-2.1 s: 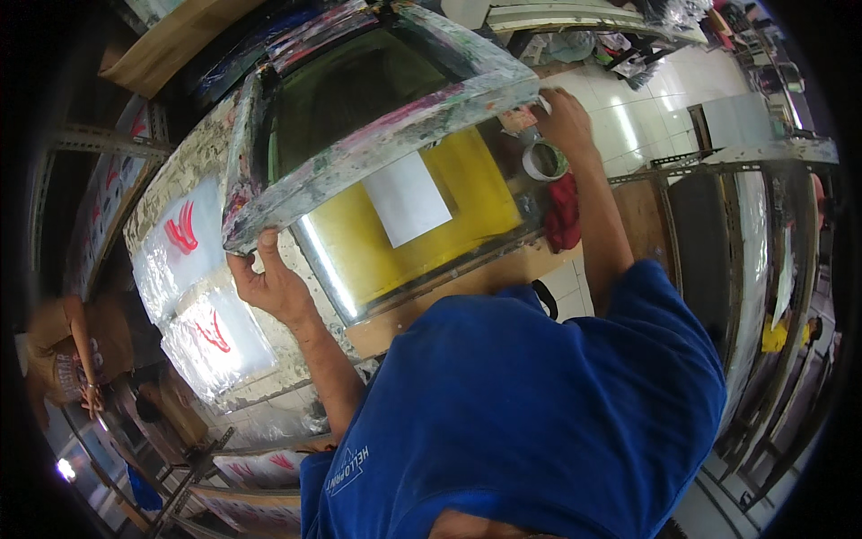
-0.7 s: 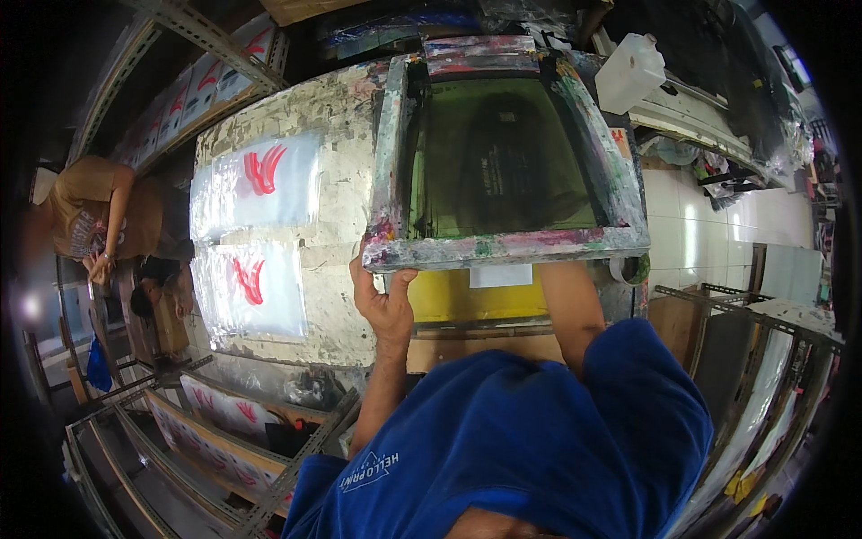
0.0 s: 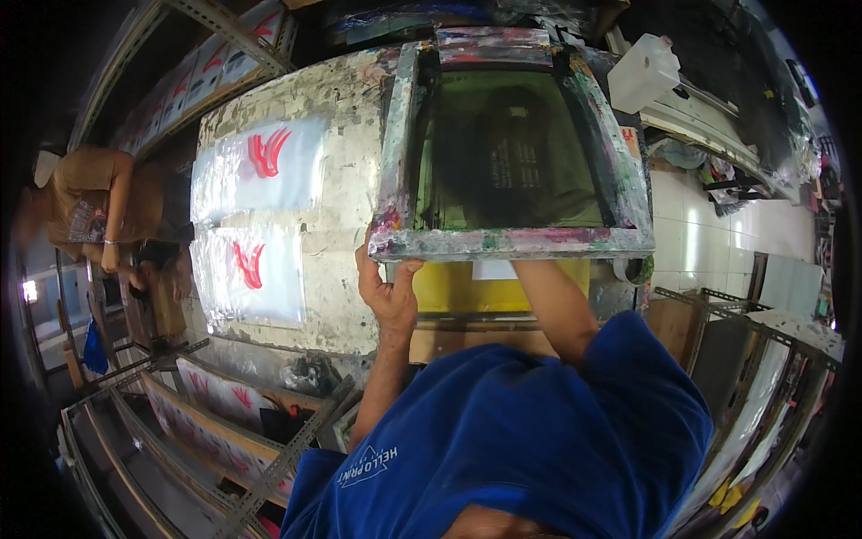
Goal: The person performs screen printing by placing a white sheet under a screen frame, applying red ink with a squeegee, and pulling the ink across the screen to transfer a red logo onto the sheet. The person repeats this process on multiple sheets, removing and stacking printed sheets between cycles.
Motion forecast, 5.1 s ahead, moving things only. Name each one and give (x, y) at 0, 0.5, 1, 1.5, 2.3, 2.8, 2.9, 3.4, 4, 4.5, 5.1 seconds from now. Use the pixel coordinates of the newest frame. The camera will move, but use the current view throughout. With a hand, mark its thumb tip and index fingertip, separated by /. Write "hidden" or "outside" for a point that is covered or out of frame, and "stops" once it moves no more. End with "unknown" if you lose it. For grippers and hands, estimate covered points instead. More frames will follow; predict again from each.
paint-stained screen printing frame: (509, 151) (509, 151) (517, 154) (510, 148) (511, 146) (492, 150) (481, 158) (526, 61) (534, 42) (528, 45) (519, 60)
red rag: hidden (554, 276) (573, 275) (585, 267) (604, 253) (589, 312) (595, 323) stops
white PRATAMA paper sheet: hidden hidden hidden hidden hidden hidden hidden (357, 337) (357, 337) (361, 313) (370, 306)
left hand: (413, 258)/(384, 230) (411, 256)/(385, 231) (403, 240)/(384, 225) (408, 248)/(386, 226) (413, 242)/(395, 226) (411, 192)/(393, 178) (425, 188)/(387, 172) (363, 369)/(355, 365) (390, 285)/(371, 294) (408, 257)/(396, 255) (397, 257)/(396, 253)
right hand: (532, 172)/(493, 164) (594, 237)/(558, 218) (563, 290)/(577, 264) (560, 178)/(542, 157) (628, 199)/(616, 178) (592, 293)/(623, 273) (599, 259)/(653, 235) (635, 130)/(691, 94) (641, 121)/(714, 80) (632, 142)/(705, 94) (625, 153)/(692, 113)

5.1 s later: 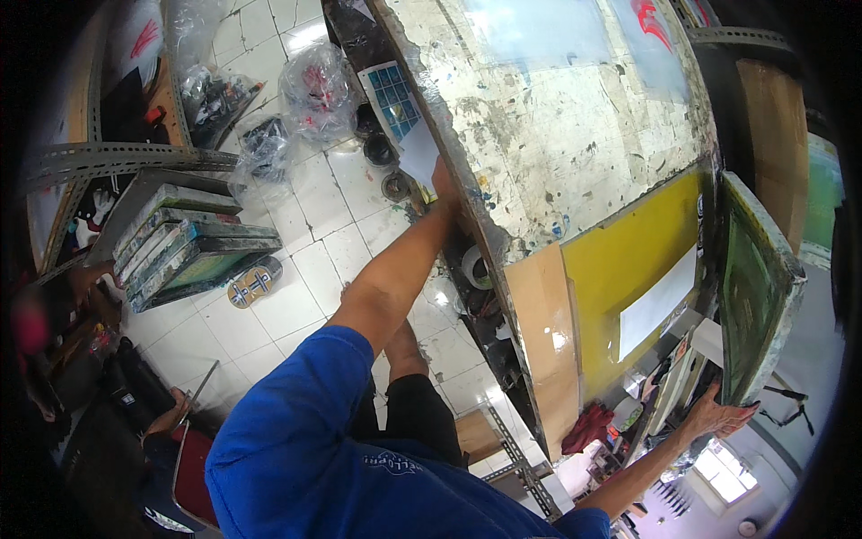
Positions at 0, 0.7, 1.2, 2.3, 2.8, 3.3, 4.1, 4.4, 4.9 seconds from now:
paint-stained screen printing frame: (754, 290) (752, 286) (775, 302) (762, 306) (718, 287) (679, 277) (689, 277) (687, 275) (668, 275)
white PRATAMA paper sheet: (422, 151) (136, 415) hidden (663, 315) (644, 349) stops
ink-stained squeegee: (746, 256) (746, 256) (746, 256) (746, 256) (746, 256) (719, 230) (690, 323) (668, 315) (702, 256)
left hand: (468, 157)/(466, 153) (205, 195)/(167, 89) (750, 421)/(801, 373) (586, 280)/(627, 251) (629, 271)/(652, 205) (599, 280)/(633, 226) (607, 271)/(635, 222) (598, 266)/(625, 220) (583, 269)/(614, 227)
right hand: (721, 373)/(757, 401) (728, 347)/(765, 366) (741, 350)/(778, 365) (727, 366)/(753, 377) (700, 344)/(734, 342) (713, 239)/(725, 229) (665, 334)/(686, 309) (637, 321)/(668, 288) (682, 257)/(708, 239)

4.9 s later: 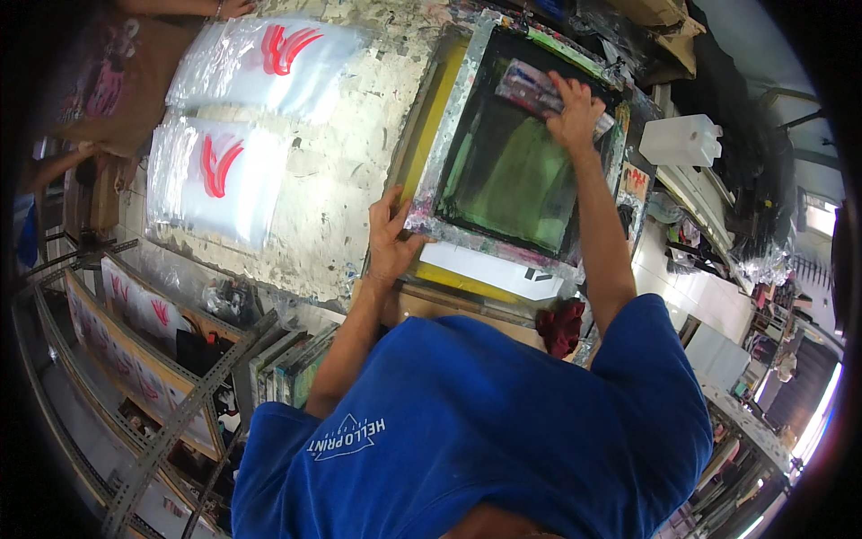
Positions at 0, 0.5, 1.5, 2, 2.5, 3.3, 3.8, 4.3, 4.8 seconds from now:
paint-stained screen printing frame: (520, 159) (527, 154) (622, 97) (620, 72) (593, 41) (595, 40) (593, 61) (584, 79) (589, 75)
white PRATAMA paper sheet: (490, 271) (490, 271) (524, 185) (489, 190) (293, 332) (337, 286) hidden hidden hidden
ink-stained squeegee: (550, 98) (570, 58) (625, 58) (681, 65) outside (669, 14) (681, 60) (715, 102) (699, 76)
stack of clear bags with red logo: (269, 63) (269, 63) (269, 63) (269, 63) (269, 63) (269, 63) (269, 63) (295, 75) (337, 104)
left hand: (429, 240)/(413, 201) (435, 239)/(413, 197) (464, 204)/(430, 174) (415, 210)/(406, 197) (318, 383)/(313, 377) (292, 302)/(283, 302) (231, 73)/(196, 76) (236, 68)/(195, 61) (282, 61)/(228, 50)
right hand: (547, 112)/(549, 72) (580, 69)/(577, 40) (680, 102)/(681, 48) (675, 63)/(676, 16) (667, 14)/outside (691, 41)/(688, 8) (708, 99)/(709, 55) (742, 156)/(746, 104) (729, 123)/(729, 71)

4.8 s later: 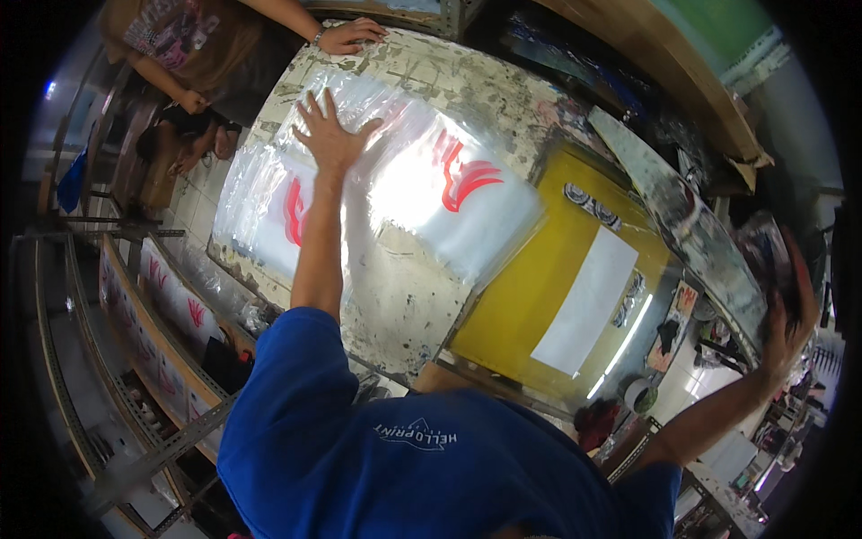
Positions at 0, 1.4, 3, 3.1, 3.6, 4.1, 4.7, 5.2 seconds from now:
paint-stained screen printing frame: (680, 229) (690, 209) (690, 206) (690, 208) (694, 216) (694, 218) (712, 245) (705, 234)
ink-stained squeegee: (768, 263) (777, 253) (760, 218) (760, 218) (753, 218) (749, 212) hidden hidden
stack of clear bags with red logo: (276, 216) (301, 214) (374, 324) (422, 266) (404, 160) (427, 179) stops
stack of clear bags with red logo: (431, 182) (398, 145) (398, 145) (398, 145) hidden hidden hidden hidden
single clear bag with red logo: hidden hidden hidden hidden hidden (437, 184) (530, 238) (562, 251)
left hand: (381, 120)/(324, 91) (262, 203)/(244, 186) (292, 303)/(281, 272) (338, 252)/(329, 195) (356, 156)/(317, 124) (466, 240)/(462, 220) (536, 292)/(549, 271) (560, 288)/(580, 272)
right hand: (777, 297)/(790, 240) (785, 284)/(790, 231) (772, 250)/(783, 205) (771, 256)/(782, 208) (771, 263)/(784, 217) (765, 255)/(777, 215) (769, 264)/(789, 221) (768, 251)/(781, 212)

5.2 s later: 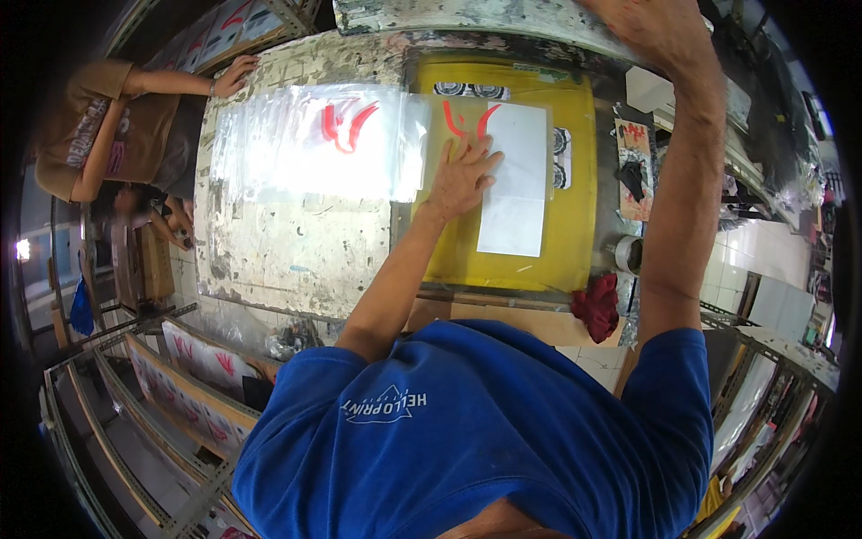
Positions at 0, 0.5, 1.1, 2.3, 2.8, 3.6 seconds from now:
paint-stained screen printing frame: (492, 16) (486, 18) (487, 23) (512, 141) (507, 140) (513, 122)
ink-stained squeegee: hidden hidden hidden (516, 191) (525, 66) (531, 145)
left hand: (489, 181)/(500, 156) (491, 182)/(495, 151) (499, 179)/(498, 146) (449, 241)/(416, 209) (449, 247)/(416, 214) (427, 197)/(384, 171)
right hand: outside outside outside (516, 208)/(501, 167) (525, 73)/(513, 43) (563, 151)/(547, 107)

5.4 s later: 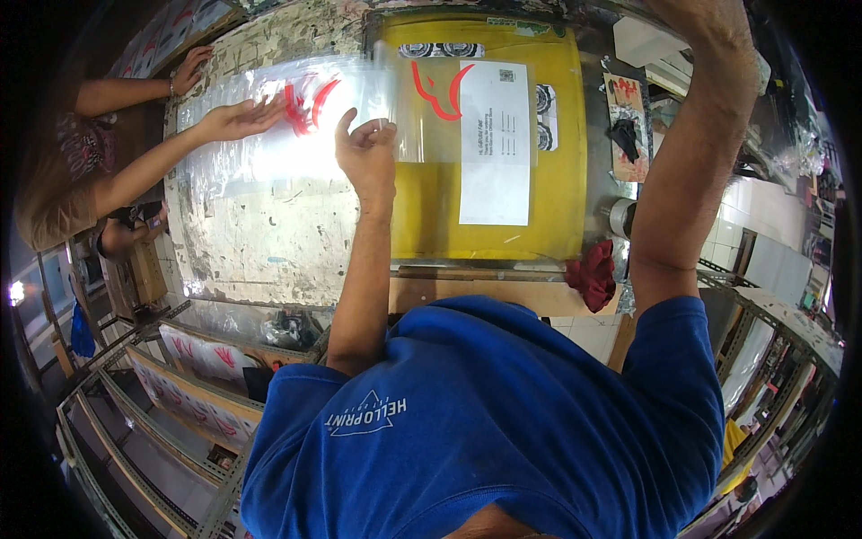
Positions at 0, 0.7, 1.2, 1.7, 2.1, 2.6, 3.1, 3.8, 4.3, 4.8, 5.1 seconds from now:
paint-stained screen printing frame: hidden hidden outside outside outside outside (491, 102) (487, 108) (493, 98) (452, 25) outside
ink-stained squeegee: hidden hidden hidden hidden hidden hidden (512, 155) (502, 37) (514, 7) outside outside
single clear bag with red logo: (458, 112) (260, 150) (149, 302) (149, 302) hidden hidden hidden hidden hidden hidden hidden
single clear bag with red logo: hidden hidden (335, 114) (437, 112) (443, 109) (440, 115) hidden hidden hidden hidden (170, 313)
left hand: (388, 127)/(353, 111) (319, 155)/(299, 144) (388, 138)/(378, 127) (481, 151)/(483, 120) (493, 150)/(494, 115) (492, 134)/(483, 94) (427, 209)/(386, 174) (425, 219)/(389, 189) (423, 216)/(380, 187) (374, 110)/(338, 89) (369, 153)/(360, 147)

